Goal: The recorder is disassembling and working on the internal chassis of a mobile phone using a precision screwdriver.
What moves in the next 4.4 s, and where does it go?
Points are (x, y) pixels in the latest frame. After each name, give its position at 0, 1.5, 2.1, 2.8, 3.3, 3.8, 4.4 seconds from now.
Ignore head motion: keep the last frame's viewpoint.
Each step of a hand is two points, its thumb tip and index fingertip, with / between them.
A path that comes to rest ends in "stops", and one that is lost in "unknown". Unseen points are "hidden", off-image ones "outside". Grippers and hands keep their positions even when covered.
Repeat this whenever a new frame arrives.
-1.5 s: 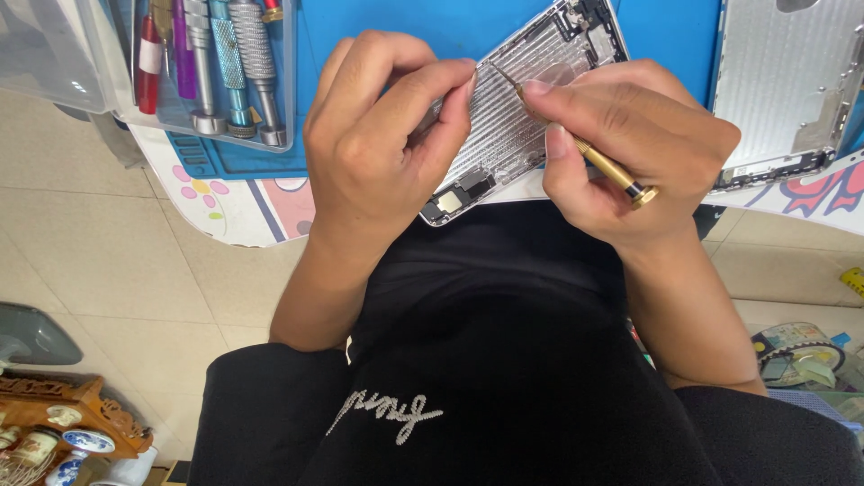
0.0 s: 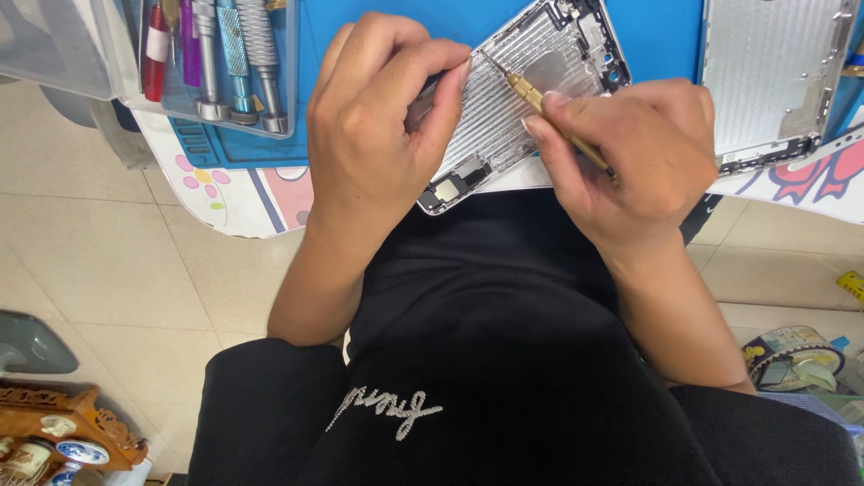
silver phone chassis with black components: (508, 97) (521, 151) (515, 148) (512, 140) (507, 137) (504, 134) (499, 152)
gold precision screwdriver: (559, 124) (568, 176) (545, 173) (533, 161) (518, 159) (540, 154) (751, 141)
left hand: (466, 62)/(457, 53) (461, 117)/(482, 98) (451, 122)/(477, 100) (445, 118)/(471, 96) (442, 113)/(468, 90) (441, 113)/(467, 89) (409, 96)/(472, 106)
right hand: (533, 121)/(556, 116) (563, 188)/(586, 159) (556, 198)/(574, 184) (543, 189)/(557, 177) (506, 171)/(518, 151) (522, 164)/(539, 150) (734, 177)/(745, 147)

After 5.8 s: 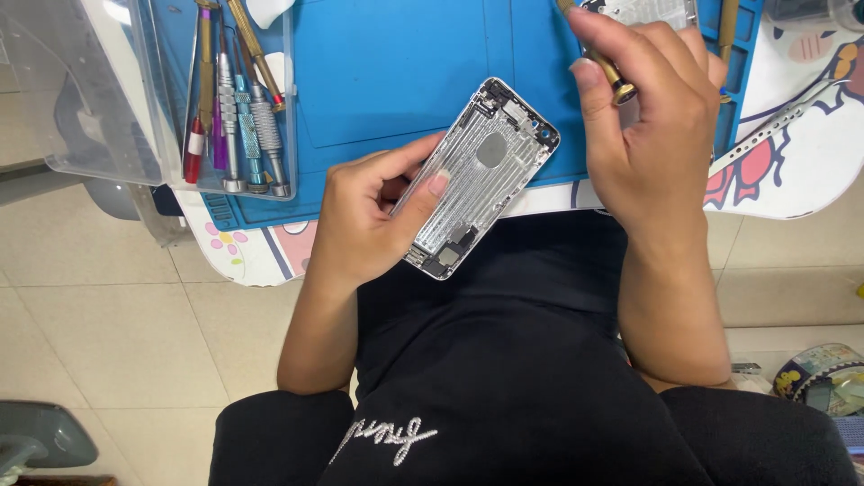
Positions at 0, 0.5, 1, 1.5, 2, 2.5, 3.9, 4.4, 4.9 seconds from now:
silver phone chassis with black components: (468, 178) (466, 159) (466, 142) (461, 140) (459, 151) (457, 152) (460, 148) (457, 154) (466, 178)
gold precision screwdriver: (591, 47) (617, 141) (600, 166) (569, 164) (554, 184) (551, 185) (557, 183) (575, 167) (596, 197)
left hand: (442, 176)/(444, 135) (441, 167)/(433, 115) (475, 227)/(426, 95) (472, 212)/(410, 104) (467, 214)/(441, 183) (469, 215)/(450, 203) (471, 218)/(452, 206) (500, 246)/(420, 124) (477, 249)/(381, 112)
right hand: (588, 78)/(578, 33) (635, 158)/(610, 126) (641, 184)/(602, 156) (632, 157)/(573, 161) (617, 171)/(560, 177) (614, 174)/(560, 178) (617, 177)/(561, 176) (623, 168)/(581, 159) (617, 193)/(605, 177)

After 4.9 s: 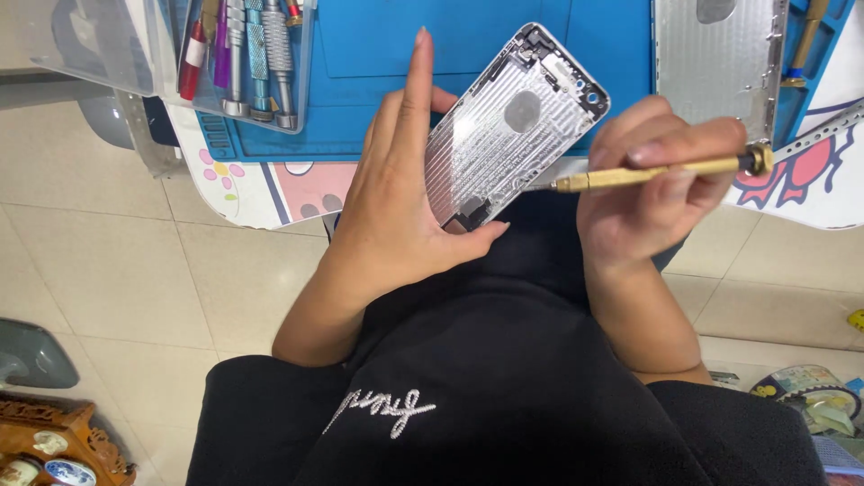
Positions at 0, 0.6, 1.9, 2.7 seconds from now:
silver phone chassis with black components: (499, 135) (564, 204) (551, 182) (550, 177)
gold precision screwdriver: (645, 174) (650, 261) (586, 247) (582, 245)
left hand: (497, 220)/(414, 38) (509, 188)/(545, 152) (483, 161)/(542, 151) (481, 159)/(541, 153)
right hand: (674, 172)/(659, 153) (673, 272)/(660, 242) (559, 240)/(565, 222) (556, 237)/(558, 220)

